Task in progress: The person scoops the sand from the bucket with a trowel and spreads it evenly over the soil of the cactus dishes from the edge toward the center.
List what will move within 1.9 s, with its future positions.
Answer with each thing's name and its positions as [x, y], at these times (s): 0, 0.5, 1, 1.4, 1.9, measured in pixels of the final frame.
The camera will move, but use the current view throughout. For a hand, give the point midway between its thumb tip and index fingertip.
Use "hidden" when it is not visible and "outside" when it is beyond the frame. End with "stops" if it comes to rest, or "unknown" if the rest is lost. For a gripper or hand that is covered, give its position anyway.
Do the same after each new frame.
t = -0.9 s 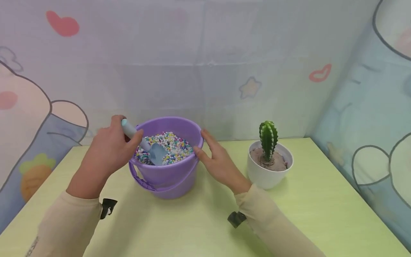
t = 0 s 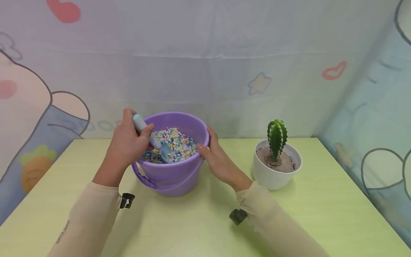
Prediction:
light blue plastic trowel: [153, 139] [151, 132] stops
left hand: [150, 122] [147, 118] [151, 115] [146, 114] [144, 115]

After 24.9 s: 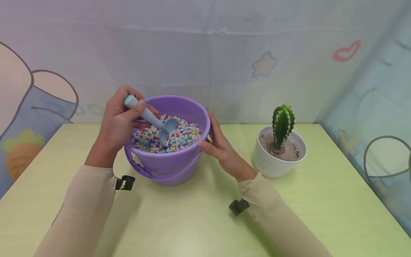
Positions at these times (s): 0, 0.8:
light blue plastic trowel: [152, 119] [166, 120]
left hand: [146, 103] [165, 105]

